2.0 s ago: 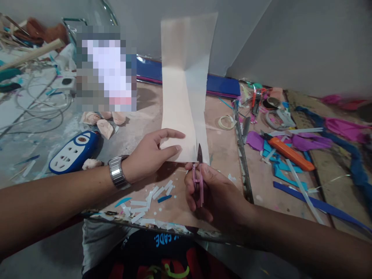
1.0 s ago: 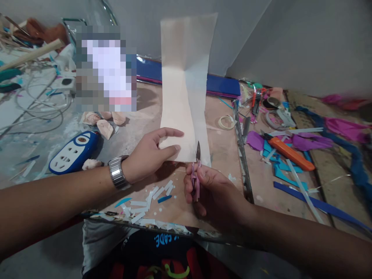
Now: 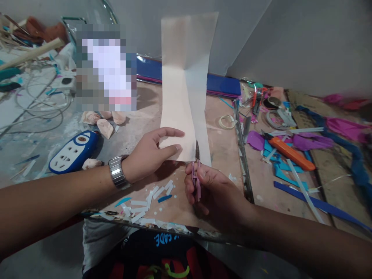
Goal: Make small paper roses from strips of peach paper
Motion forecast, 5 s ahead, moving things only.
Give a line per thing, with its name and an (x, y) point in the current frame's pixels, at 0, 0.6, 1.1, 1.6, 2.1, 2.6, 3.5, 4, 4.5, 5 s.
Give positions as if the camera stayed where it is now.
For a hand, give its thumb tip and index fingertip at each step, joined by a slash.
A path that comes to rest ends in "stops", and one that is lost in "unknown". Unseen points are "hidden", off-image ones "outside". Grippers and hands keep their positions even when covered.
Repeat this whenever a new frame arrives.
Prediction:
pink-handled scissors: (196, 170) (197, 169) (197, 169) (198, 168) (200, 167) (201, 187) (206, 174) (209, 171) stops
left hand: (183, 147)/(183, 136) (184, 148)/(183, 135) (184, 148)/(183, 134) (185, 149)/(183, 135) (182, 142)/(181, 126) (176, 135)/(177, 119) (185, 152)/(187, 132) (186, 150)/(187, 131) (188, 154)/(190, 133) (188, 158)/(192, 137)
right hand: (194, 167)/(187, 172) (195, 165)/(186, 170) (195, 164)/(187, 171) (199, 163)/(187, 171) (202, 162)/(190, 171) (208, 194)/(192, 200) (203, 172)/(198, 181) (210, 168)/(202, 177) unknown

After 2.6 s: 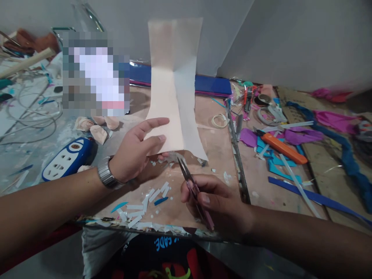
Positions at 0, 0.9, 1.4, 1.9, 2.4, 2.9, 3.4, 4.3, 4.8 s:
peach paper sheet: (173, 91) (175, 99) (174, 97) (175, 99) (176, 101) stops
pink-handled scissors: (192, 187) (198, 174) (201, 171) (201, 170) (200, 169) stops
left hand: (168, 137)/(168, 121) (177, 153)/(178, 133) (178, 151)/(178, 132) (180, 155)/(182, 134) (180, 159)/(183, 138) (181, 157)/(182, 136) (177, 154)/(181, 135) (175, 145)/(175, 134) (174, 145)/(175, 134)
right hand: (198, 193)/(184, 200) (195, 172)/(191, 181) (201, 168)/(195, 176) unknown

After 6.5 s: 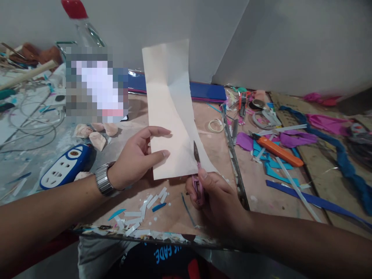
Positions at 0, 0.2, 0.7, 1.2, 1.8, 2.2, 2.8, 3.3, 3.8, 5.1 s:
peach paper sheet: (171, 113) (171, 113) (171, 114) (171, 112) (169, 115) (170, 115) (169, 119) (170, 122) (169, 121) (173, 126)
left hand: (171, 151)/(168, 135) (171, 151)/(168, 135) (168, 147)/(168, 135) (166, 145)/(167, 134) (168, 149)/(164, 138) (166, 149)/(165, 139) (169, 147)/(166, 148) (171, 150)/(167, 151) (169, 149)/(166, 150) (169, 142)/(168, 137)
right hand: (198, 166)/(200, 199) (198, 166)/(200, 201) (197, 169)/(203, 203) (194, 169)/(195, 201) (203, 159)/(198, 202) (201, 167)/(201, 204) (197, 169)/(196, 213) (197, 167)/(197, 211) (196, 167)/(203, 209) (193, 169)/(203, 212)

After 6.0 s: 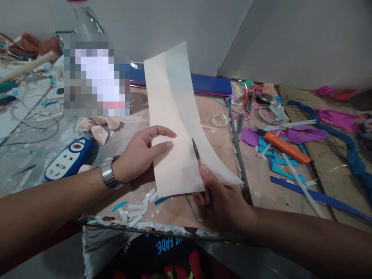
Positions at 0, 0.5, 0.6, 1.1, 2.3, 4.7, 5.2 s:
peach paper sheet: (176, 122) (176, 122) (177, 122) (177, 122) (176, 123) (178, 127) (177, 130)

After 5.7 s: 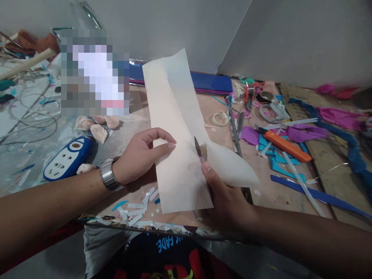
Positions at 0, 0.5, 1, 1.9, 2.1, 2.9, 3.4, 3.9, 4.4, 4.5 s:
peach paper sheet: (178, 132) (178, 132) (179, 132) (177, 135) (178, 135) (176, 133) (176, 135) (177, 139) (177, 141) (177, 143)
left hand: (177, 145)/(173, 144) (176, 145)/(173, 144) (173, 139)/(171, 136) (175, 146)/(172, 142) (175, 146)/(172, 142) (171, 138)/(167, 133) (172, 138)/(167, 135) (174, 143)/(169, 138) (174, 144)/(170, 140) (174, 145)/(170, 141)

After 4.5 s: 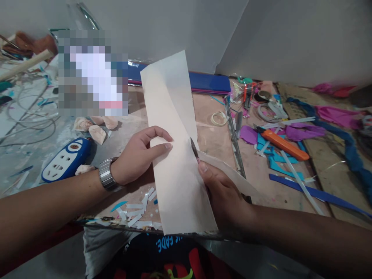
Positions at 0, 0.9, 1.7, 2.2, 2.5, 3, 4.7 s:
peach paper sheet: (176, 143) (175, 147) (176, 148) (175, 148) (175, 149) (173, 151) (175, 153)
pink-handled scissors: (198, 160) (198, 163) (197, 161) (196, 164) (197, 168) (198, 167) hidden
left hand: (172, 145)/(169, 141) (173, 144)/(169, 141) (174, 145)/(170, 141) (172, 137)/(168, 128) (173, 139)/(169, 128) stops
right hand: (196, 161)/(180, 167) (195, 160)/(188, 174) (195, 162)/(188, 175) (192, 162)/(187, 175) (195, 160)/(195, 181) (197, 160)/(196, 180) unknown

